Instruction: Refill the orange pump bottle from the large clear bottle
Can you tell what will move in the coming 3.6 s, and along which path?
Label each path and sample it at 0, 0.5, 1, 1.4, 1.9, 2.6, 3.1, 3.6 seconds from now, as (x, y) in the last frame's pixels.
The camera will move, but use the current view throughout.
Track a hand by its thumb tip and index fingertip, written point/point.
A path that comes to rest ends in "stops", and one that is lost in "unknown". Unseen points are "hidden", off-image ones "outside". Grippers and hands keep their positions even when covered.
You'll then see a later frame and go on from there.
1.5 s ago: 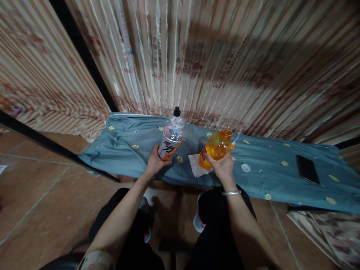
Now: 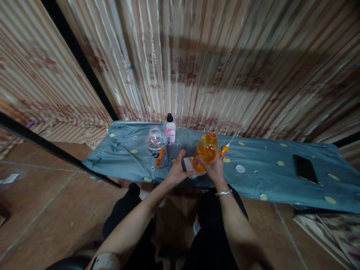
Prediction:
orange pump head with tube: (225, 149) (225, 149) (225, 149) (223, 152) (247, 138) (359, 139) (327, 104) (220, 128)
right hand: (197, 156)/(208, 149) (197, 157)/(211, 145) (236, 149)/(236, 145) (222, 153)/(219, 149) (245, 141)/(242, 131) (350, 145)/outside (314, 112)/(316, 116) (214, 137)/(215, 136)

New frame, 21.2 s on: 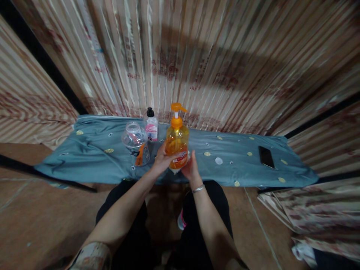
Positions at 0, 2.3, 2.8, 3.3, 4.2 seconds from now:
orange bottle: (177, 145) (162, 140) (174, 137) (186, 135) (216, 135)
orange pump head with tube: (177, 116) (166, 116) (180, 115) (195, 113) (231, 118)
left hand: (183, 153)/(176, 142) (145, 162)/(135, 144) (139, 157)/(119, 137) (172, 164)/(167, 143) (213, 159)/(206, 140)
right hand: (193, 147)/(176, 148) (156, 149)/(163, 143) unknown

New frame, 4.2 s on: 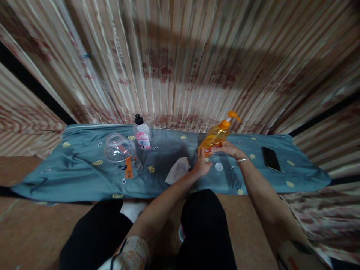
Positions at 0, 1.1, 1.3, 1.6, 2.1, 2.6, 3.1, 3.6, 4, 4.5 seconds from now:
white paper tissue: (178, 171) (178, 171) (178, 171) (178, 171) (178, 177) (174, 176) (169, 174) stops
small pink-label bottle with black cap: (142, 134) (142, 134) (142, 134) (142, 134) (142, 134) (142, 134) (142, 134) (140, 137) (163, 146) (163, 164)
left hand: (212, 165)/(204, 144) (172, 180)/(170, 160) (167, 178)/(163, 157) (164, 175)/(157, 155) (169, 193)/(175, 177) (169, 182)/(172, 175) (165, 183)/(164, 165) (163, 180)/(160, 161) (166, 175)/(151, 152) (171, 180)/(161, 156)
right hand: (210, 152)/(210, 146) (207, 163)/(210, 159) (177, 158)/(181, 150) (156, 143)/(160, 134) (181, 163)/(177, 158) (177, 164)/(180, 165) (173, 155)/(174, 150) (135, 139)/(145, 129) (162, 145)/(172, 144) (169, 150)/(173, 146)

